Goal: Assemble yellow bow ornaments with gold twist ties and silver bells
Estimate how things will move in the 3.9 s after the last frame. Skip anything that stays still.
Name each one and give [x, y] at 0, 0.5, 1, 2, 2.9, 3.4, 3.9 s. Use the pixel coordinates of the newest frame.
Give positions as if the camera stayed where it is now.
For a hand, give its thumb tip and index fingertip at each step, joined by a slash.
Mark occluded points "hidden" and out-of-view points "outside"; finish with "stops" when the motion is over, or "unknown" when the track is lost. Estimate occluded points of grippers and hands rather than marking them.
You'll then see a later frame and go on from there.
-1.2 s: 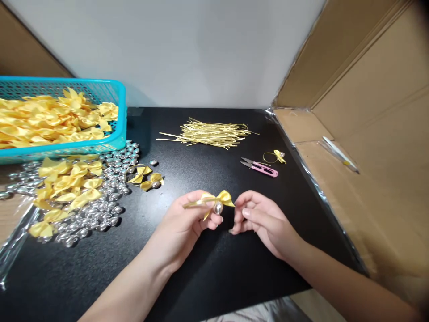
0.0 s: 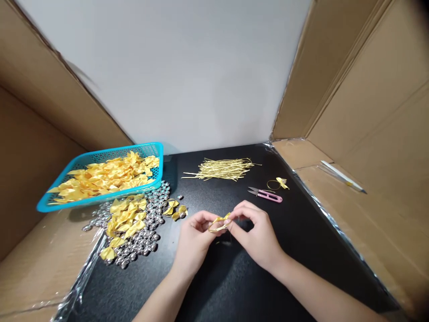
yellow bow ornament with silver bell and gold twist tie: [222, 222] [221, 222] [222, 225] [225, 227] [227, 233] [224, 224] [227, 226]
left hand: [230, 225]/[222, 225] [229, 224]/[223, 224] [226, 227]/[223, 229] [227, 228]/[222, 230] [234, 241]/[226, 235] [226, 227]/[220, 233] [229, 227]/[224, 230]
right hand: [228, 221]/[228, 225] [225, 218]/[225, 224] [231, 225]/[225, 226] [234, 226]/[232, 228] [229, 228]/[230, 231] [229, 232]/[229, 231] [229, 228]/[232, 226]

